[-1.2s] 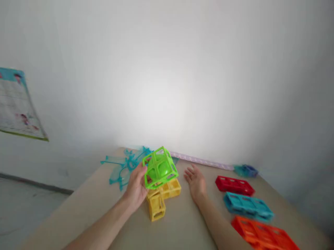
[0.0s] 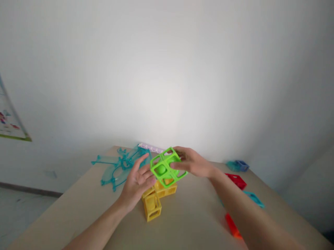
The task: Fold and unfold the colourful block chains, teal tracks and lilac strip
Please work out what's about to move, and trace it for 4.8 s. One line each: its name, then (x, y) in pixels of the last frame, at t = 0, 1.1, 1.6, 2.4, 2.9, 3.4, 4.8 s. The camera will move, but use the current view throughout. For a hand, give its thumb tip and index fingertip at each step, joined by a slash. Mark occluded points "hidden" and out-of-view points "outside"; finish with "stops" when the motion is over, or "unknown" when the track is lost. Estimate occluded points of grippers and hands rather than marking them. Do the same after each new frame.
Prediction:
green block cluster: hidden (221, 164) (213, 163) (223, 164) stops
yellow two-cube block: (166, 189) (166, 189) (166, 189) (164, 186) (166, 190) (172, 188) (171, 183)
left hand: (153, 176)/(147, 156) (151, 175)/(150, 162) (151, 175)/(151, 162) (156, 184)/(161, 181) (159, 188)/(160, 190) (163, 192)/(163, 173) (164, 188)/(159, 186)

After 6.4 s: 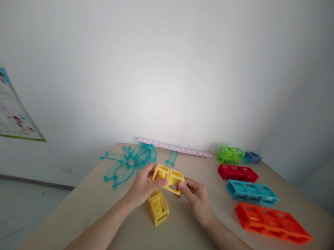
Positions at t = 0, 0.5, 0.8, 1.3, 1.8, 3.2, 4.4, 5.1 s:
yellow two-cube block: (169, 178) (162, 172) (159, 170) (164, 175) (161, 173) (156, 178) (154, 178) (158, 187)
yellow cube block: (160, 211) (160, 211) (160, 211) (167, 214) (182, 188) (174, 179) (169, 185) (172, 199)
yellow cube block: (156, 197) (156, 197) (156, 197) (156, 197) (156, 197) (156, 197) (189, 174) (174, 180)
left hand: (167, 180)/(160, 175) (160, 171)/(153, 166) (157, 166)/(151, 157) (163, 172)/(158, 162) (162, 171)/(157, 160) (161, 175)/(160, 164) (161, 174)/(160, 164) (169, 187)/(165, 169)
right hand: (179, 183)/(179, 193) (173, 192)/(175, 187) (163, 222)/(160, 191) (166, 205)/(159, 211) (183, 186)/(179, 180) (175, 194)/(183, 169) (188, 172)/(184, 174) (176, 199)/(172, 177)

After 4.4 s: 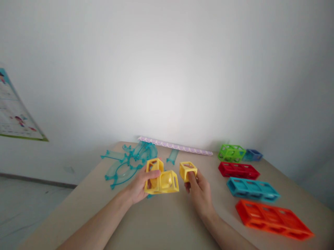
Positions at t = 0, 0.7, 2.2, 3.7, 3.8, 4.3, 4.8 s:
yellow two-cube block: (154, 176) (159, 184) (164, 183) (171, 182) (170, 178) (164, 179) (167, 178)
yellow cube block: (169, 182) (172, 196) (177, 183) (183, 193) (182, 190) (177, 184) (179, 185)
yellow cube block: (188, 172) (174, 178) (176, 190) (184, 177) (183, 174) (177, 172) (181, 174)
left hand: (161, 172)/(160, 162) (169, 184)/(165, 167) (169, 196)/(171, 172) (168, 186)/(169, 164) (167, 185)/(169, 167) (163, 176)/(162, 177) (162, 177)/(168, 173)
right hand: (189, 170)/(184, 172) (176, 197)/(172, 174) (170, 195)/(172, 177) (188, 169)/(182, 168) (189, 172)/(184, 167) (175, 188)/(178, 167) (177, 188)/(179, 168)

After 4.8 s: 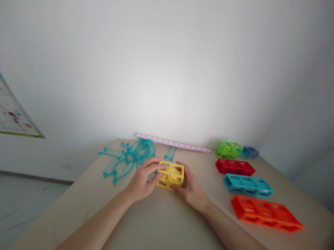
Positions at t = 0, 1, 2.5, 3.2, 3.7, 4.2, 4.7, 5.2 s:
yellow two-cube block: (164, 174) (187, 162) hidden (202, 147) stops
yellow cube block: (176, 181) (196, 170) hidden (212, 152) (212, 152) (213, 151) (210, 152) (210, 152)
yellow cube block: (178, 170) (200, 160) hidden (212, 145) stops
lilac and white strip: (173, 143) (173, 143) (132, 150) (131, 155) (131, 155) (131, 154) (132, 150) (133, 143)
left hand: (160, 173)/(166, 169) (161, 179)/(165, 181) (130, 148)/(131, 145) (131, 150)/(133, 148) (131, 150)/(133, 149) (130, 151)/(133, 149) (123, 148)/(129, 146) (129, 147)/(129, 145)
right hand: (174, 184)/(176, 164) (202, 169)/(200, 154) unknown

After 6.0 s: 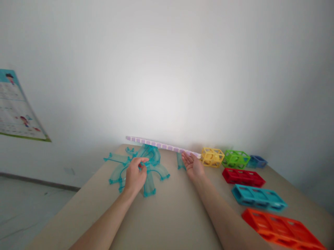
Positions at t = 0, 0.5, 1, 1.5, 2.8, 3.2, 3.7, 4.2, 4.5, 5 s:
curved teal track: (161, 170) (161, 170) (160, 167) (153, 174) (160, 162) stops
straight teal track: (116, 158) (116, 158) (116, 158) (116, 158) (111, 165) (116, 164) (114, 169) (124, 165) stops
left hand: (145, 167)/(149, 160) (147, 170)/(152, 162) (157, 167)/(152, 157) (149, 157)/(148, 157) (129, 163)/(126, 161) (123, 164)/(127, 155) (119, 162)/(124, 151) (128, 164)/(130, 164) (131, 165)/(131, 163) (133, 158)/(132, 157)
right hand: (190, 150)/(187, 150) (165, 168)/(167, 161) (166, 170)/(162, 164) (154, 184)/(151, 166) (165, 168)/(165, 176) (165, 168)/(164, 174) stops

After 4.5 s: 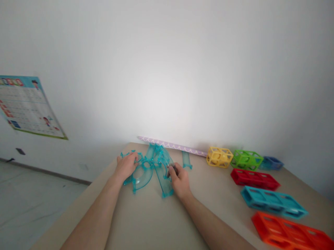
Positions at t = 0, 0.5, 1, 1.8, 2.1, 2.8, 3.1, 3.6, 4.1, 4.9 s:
curved teal track: (165, 160) (165, 160) (166, 160) (174, 184) (169, 192) (171, 197) (172, 197) (177, 205) (177, 202) (176, 191)
curved teal track: (144, 157) (144, 153) (128, 152) (165, 183) (163, 192) (162, 197) (163, 196) (167, 204) (168, 201) (168, 191)
left hand: (137, 163)/(138, 160) (139, 156)/(138, 155) (126, 145)/(134, 147) (167, 168)/(175, 168) (174, 175)/(180, 180) (172, 174)/(178, 182) (172, 170)/(177, 178) (172, 169)/(173, 180) (173, 171)/(174, 177) (167, 166)/(166, 171)
right hand: (170, 166)/(168, 172) (170, 165)/(168, 170) (171, 164)/(169, 169) (180, 178)/(183, 175) (180, 179)/(186, 173) (180, 176)/(181, 176) (179, 177)/(176, 178) (177, 186)/(174, 180) (180, 182)/(175, 183) (180, 179)/(175, 176)

